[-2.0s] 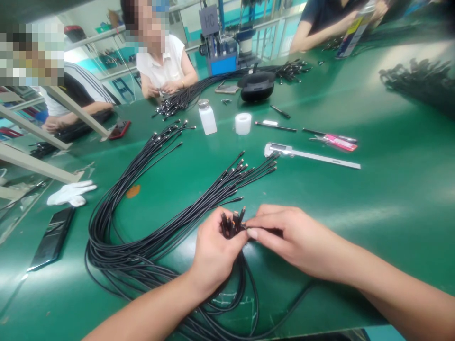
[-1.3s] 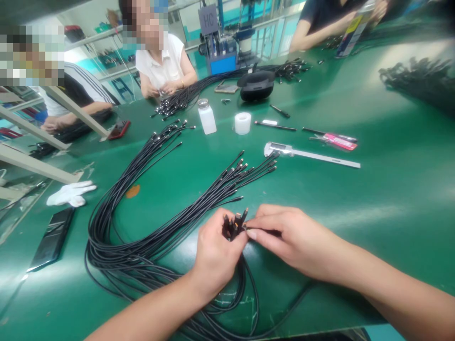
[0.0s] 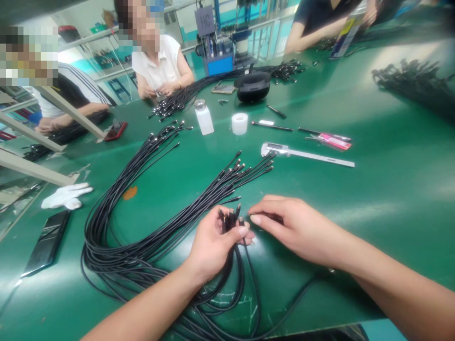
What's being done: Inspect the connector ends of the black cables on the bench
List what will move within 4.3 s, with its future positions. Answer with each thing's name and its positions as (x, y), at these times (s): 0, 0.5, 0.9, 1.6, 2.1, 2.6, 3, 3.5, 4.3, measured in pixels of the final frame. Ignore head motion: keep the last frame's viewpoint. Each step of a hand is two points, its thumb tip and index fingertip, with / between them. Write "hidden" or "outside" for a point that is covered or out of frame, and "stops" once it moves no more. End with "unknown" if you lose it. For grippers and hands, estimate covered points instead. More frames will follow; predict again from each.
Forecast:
left hand: (251, 225)/(236, 221) (258, 234)/(242, 224) (249, 224)/(241, 219) (250, 226)/(245, 219) (252, 227)/(244, 220) (254, 231)/(245, 222) (254, 230)/(244, 221) (251, 225)/(244, 220) (252, 228)/(247, 224)
right hand: (253, 217)/(249, 224) (248, 225)/(255, 235) (253, 222)/(252, 227) (253, 224)/(250, 238) (253, 225)/(250, 239) (253, 226)/(252, 241) (256, 224)/(256, 240) (256, 223)/(252, 239) (254, 224)/(252, 241)

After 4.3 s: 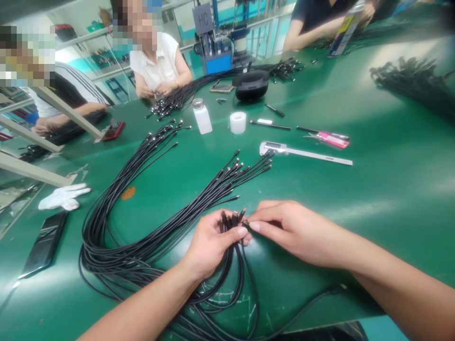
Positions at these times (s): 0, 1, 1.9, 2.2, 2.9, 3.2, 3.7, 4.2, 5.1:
single black cable: hidden hidden hidden hidden hidden (256, 284) (262, 282) (295, 286) (295, 292)
left hand: (250, 228)/(244, 223) (251, 233)/(236, 222) (248, 231)/(234, 229) (244, 229)/(234, 230) (252, 234)/(238, 228) (258, 241)/(240, 227) (254, 234)/(239, 225) (243, 221)/(240, 230) (244, 222)/(238, 216)
right hand: (251, 224)/(249, 241) (255, 211)/(239, 210) (247, 228)/(243, 241) (247, 229)/(241, 239) (252, 220)/(247, 230) (246, 226)/(248, 235) (251, 226)/(257, 237) (258, 223)/(275, 233) (248, 220)/(246, 210)

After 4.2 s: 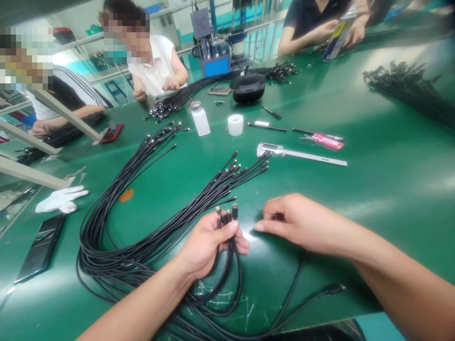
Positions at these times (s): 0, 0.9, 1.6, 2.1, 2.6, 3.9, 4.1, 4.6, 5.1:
left hand: (241, 222)/(238, 230) (242, 223)/(236, 216) (242, 223)/(236, 217) (244, 226)/(235, 218) (243, 225)/(235, 218) (240, 220)/(233, 216) (238, 219)/(234, 214) (240, 222)/(233, 212) (241, 226)/(232, 221)
right hand: (255, 223)/(272, 233) (245, 220)/(244, 211) (246, 223)/(242, 235) (246, 223)/(242, 235) (246, 221)/(244, 237) (250, 213)/(242, 216) (249, 212)/(243, 214) (247, 217)/(245, 223) (242, 225)/(235, 233)

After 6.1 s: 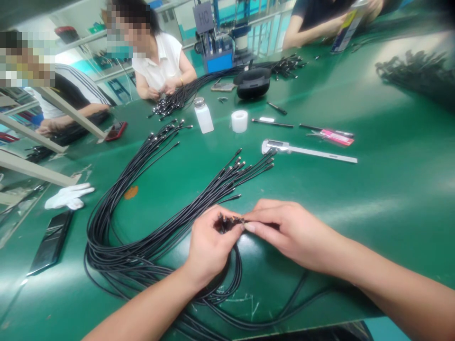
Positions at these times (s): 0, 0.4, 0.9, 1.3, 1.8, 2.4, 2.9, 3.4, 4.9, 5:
single black cable: hidden hidden hidden hidden hidden hidden (245, 266) (254, 261) (265, 274) (265, 274)
left hand: (244, 224)/(239, 222) (245, 223)/(239, 222) (249, 225)/(241, 221) (250, 226)/(241, 222) (250, 227)/(243, 220) (251, 227)/(242, 222) (255, 234)/(244, 222) (254, 232)/(242, 220) (252, 226)/(239, 221) (251, 226)/(239, 222)
right hand: (249, 224)/(237, 229) (250, 224)/(244, 235) (252, 222)/(243, 232) (250, 223)/(241, 231) (251, 219)/(242, 225) (249, 220)/(244, 228) (253, 216)/(255, 225) (262, 221)/(258, 226) (252, 222)/(249, 237) (252, 221)/(249, 236)

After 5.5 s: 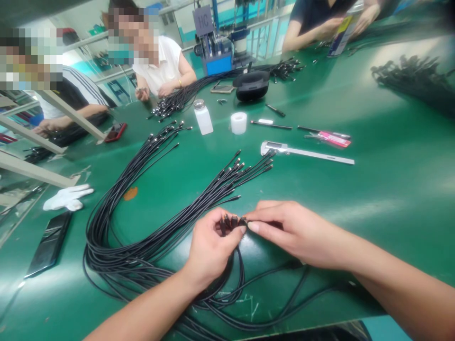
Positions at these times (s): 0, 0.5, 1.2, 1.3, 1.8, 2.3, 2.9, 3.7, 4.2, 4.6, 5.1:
single black cable: hidden hidden hidden hidden hidden (248, 265) (271, 269) stops
left hand: (248, 227)/(238, 227) (248, 228)/(239, 227) (247, 227)/(238, 227) (248, 227)/(239, 225) (250, 226)/(243, 221) (251, 227)/(244, 218) (246, 217)/(242, 214) (249, 225)/(241, 221) (249, 226)/(243, 222) stops
right hand: (251, 224)/(248, 237) (250, 224)/(246, 238) (253, 221)/(253, 236) (253, 220)/(253, 235) (253, 217)/(251, 231) (252, 217)/(245, 218) (271, 239)/(273, 237) (250, 223)/(246, 238) stops

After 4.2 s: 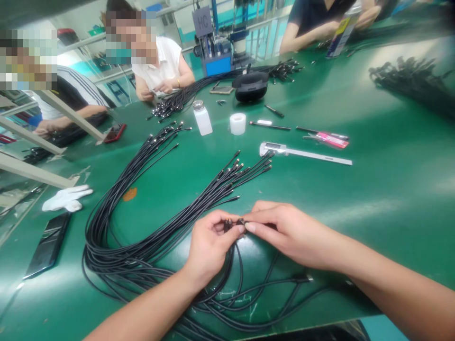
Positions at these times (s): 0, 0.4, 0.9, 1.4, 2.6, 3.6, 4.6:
right hand: (249, 226)/(245, 240) (248, 225)/(249, 242) (250, 225)/(247, 240) (251, 221)/(248, 238) (254, 214)/(244, 211) (250, 222)/(250, 242) (252, 218)/(251, 235)

